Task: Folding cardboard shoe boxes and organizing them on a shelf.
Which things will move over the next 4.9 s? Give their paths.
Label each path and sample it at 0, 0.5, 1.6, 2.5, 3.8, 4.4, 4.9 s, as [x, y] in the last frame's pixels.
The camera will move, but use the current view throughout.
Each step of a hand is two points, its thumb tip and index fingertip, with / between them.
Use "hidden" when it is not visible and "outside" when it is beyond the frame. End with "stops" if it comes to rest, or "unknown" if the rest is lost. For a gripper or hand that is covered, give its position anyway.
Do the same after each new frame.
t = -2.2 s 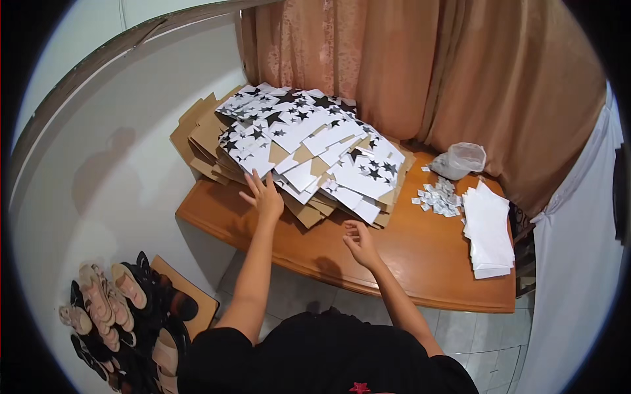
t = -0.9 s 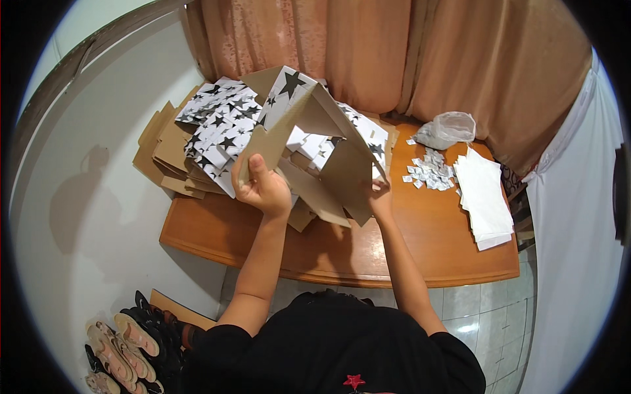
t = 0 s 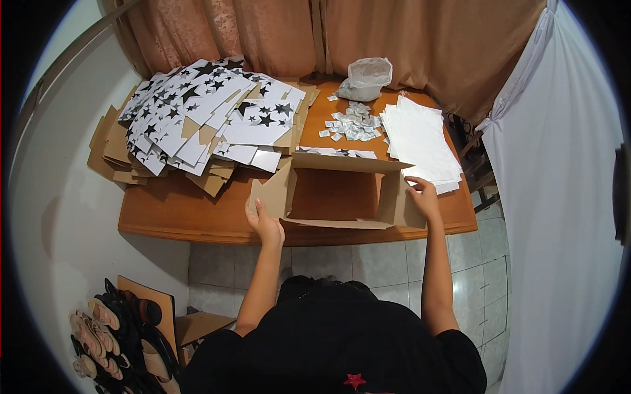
left hand: [257, 199]/[255, 192] [264, 194]/[256, 186] [294, 197]/[296, 178] [315, 225]/[301, 180] [324, 205]/[321, 182] [310, 200]/[306, 174] [317, 217]/[315, 200]
right hand: [409, 190]/[408, 178] [405, 188]/[403, 178] [386, 191]/[395, 164] [380, 200]/[382, 179] [357, 191]/[375, 168] [355, 188]/[378, 169] [355, 192]/[380, 172]

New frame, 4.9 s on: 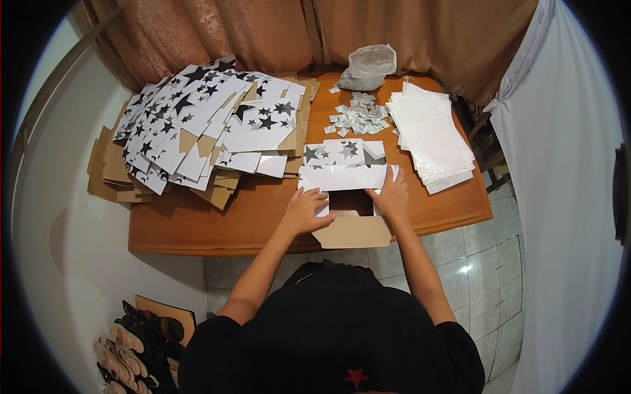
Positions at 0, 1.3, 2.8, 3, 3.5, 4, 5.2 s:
white star-patterned cardboard shoe box: [347, 191] [347, 190] [342, 172] [347, 174] [353, 169] [348, 171] [343, 165]
left hand: [332, 221]/[328, 203] [322, 198]/[308, 176] [384, 224]/[391, 219] [385, 226]/[385, 213] [321, 206]/[307, 184] [318, 188]/[309, 171] [409, 158]/[403, 150]
right hand: [369, 191]/[392, 167] [374, 197]/[390, 172] [392, 178]/[386, 182] [390, 182]/[386, 184] [392, 176]/[399, 165] [373, 169]/[387, 150] [424, 166]/[428, 166]

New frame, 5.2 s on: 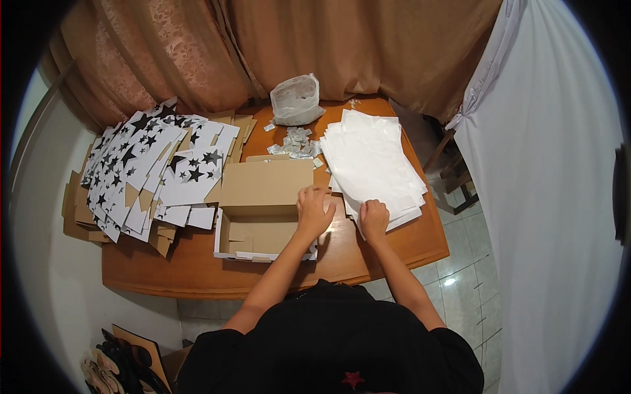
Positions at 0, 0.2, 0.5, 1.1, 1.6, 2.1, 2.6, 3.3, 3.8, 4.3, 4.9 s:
white tissue paper sheet: [372, 167] [372, 167] [373, 170] [370, 178] [355, 204] [272, 210] [270, 216] [268, 209] stops
left hand: [334, 204]/[329, 194] [350, 197]/[345, 200] [353, 192]/[348, 199] [352, 191]/[344, 194] [334, 192]/[335, 189] [243, 217]/[244, 208] [255, 230]/[252, 217] [278, 271]/[281, 250] [284, 253]/[277, 255] [277, 247]/[276, 245] [241, 206]/[233, 204]
right hand: [362, 206]/[366, 206] [366, 200]/[371, 203] [356, 214]/[366, 215] [370, 200]/[366, 207] [336, 217]/[337, 215] [284, 225]/[282, 209] [278, 221]/[273, 204] [283, 211]/[279, 196] [284, 214]/[282, 198] [285, 213]/[283, 195] [301, 204]/[314, 184]

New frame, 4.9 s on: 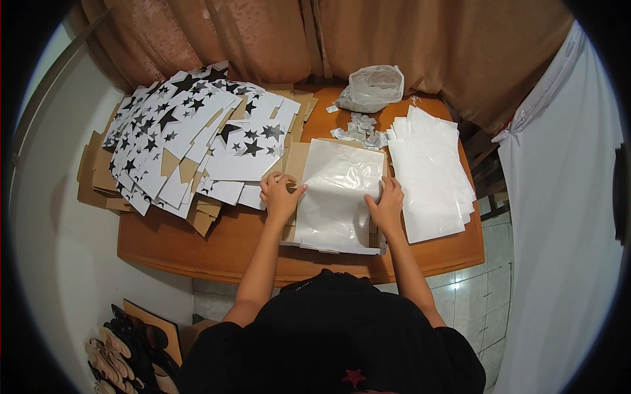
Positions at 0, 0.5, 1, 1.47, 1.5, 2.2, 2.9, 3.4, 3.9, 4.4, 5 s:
white tissue paper sheet: [338, 195] [336, 196] [336, 197] [339, 195] [339, 194] [339, 194] [334, 197] [337, 208] [338, 214] [340, 219] [334, 226]
small silica gel packet: hidden hidden hidden hidden hidden [361, 134] [333, 224] [333, 224] hidden hidden hidden
left hand: [304, 189]/[295, 185] [298, 188]/[296, 184] [298, 199]/[289, 185] [345, 168]/[340, 157] [350, 167]/[345, 156] [356, 169]/[348, 160] [312, 161]/[309, 152] [309, 189]/[308, 183] [294, 197]/[300, 196] [303, 206]/[307, 202] [321, 221]/[321, 202]
right hand: [369, 196]/[385, 178] [371, 195]/[384, 181] [371, 189]/[382, 174] [381, 149]/[381, 143] [379, 146]/[379, 142] [362, 136]/[364, 133] [352, 206]/[350, 196] [369, 187]/[374, 169] [375, 196]/[373, 197] [373, 205]/[367, 201] [356, 222]/[355, 207]

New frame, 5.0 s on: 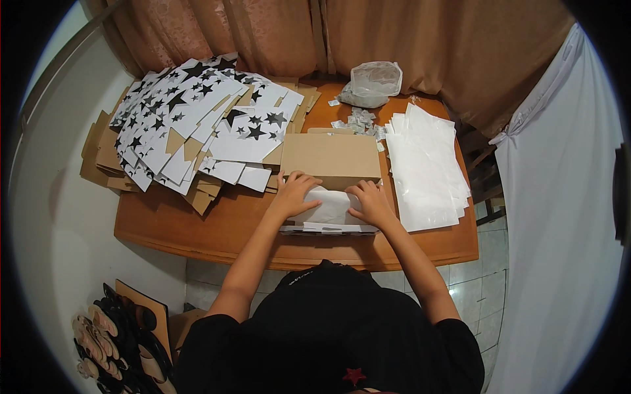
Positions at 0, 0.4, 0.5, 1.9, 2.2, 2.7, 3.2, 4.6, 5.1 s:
white star-patterned cardboard shoe box: [330, 182] [330, 182] [330, 182] [330, 182] [330, 182] [332, 180] [339, 208] [331, 204] [332, 204]
left hand: [318, 204]/[319, 186] [297, 194]/[303, 184] [296, 194]/[302, 184] [291, 181]/[301, 181] [320, 202]/[323, 193] [287, 185]/[282, 178] [284, 215]/[280, 203] [316, 242]/[318, 227] [321, 231]/[314, 216]
right hand: [352, 208]/[351, 193] [378, 195]/[367, 187] [381, 194]/[369, 186] [379, 189]/[368, 187] [367, 192]/[363, 187] [397, 162]/[384, 162] [404, 215]/[406, 198] [350, 227]/[353, 215] [343, 232]/[351, 216]

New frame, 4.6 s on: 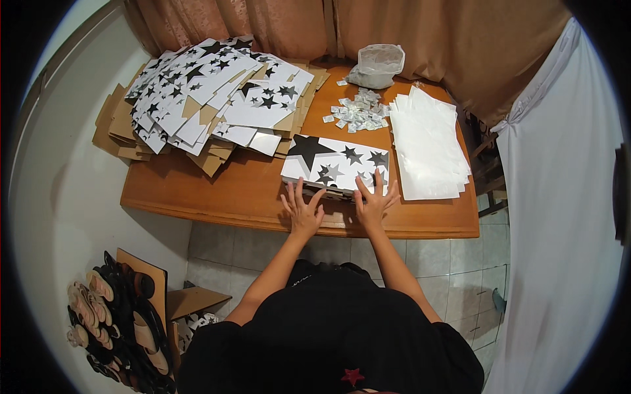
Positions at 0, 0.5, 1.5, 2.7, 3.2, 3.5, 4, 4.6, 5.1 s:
white star-patterned cardboard shoe box: [336, 167] [337, 168] [337, 167] [336, 163] [337, 160] [338, 159] [335, 164] [330, 194] [249, 302]
left hand: [320, 206]/[323, 189] [325, 194]/[319, 179] [329, 189]/[323, 179] [326, 187]/[329, 174] [328, 184]/[329, 172] [333, 181]/[334, 169] [332, 184]/[332, 175] [330, 226]/[306, 217] [273, 342]/[248, 324]
right hand: [353, 192]/[357, 180] [346, 195]/[355, 181] [339, 191]/[343, 183] [333, 188]/[336, 184] [334, 182]/[340, 174] [339, 183]/[345, 173] [363, 162]/[376, 146] [358, 217]/[366, 205] [297, 323]/[289, 291]

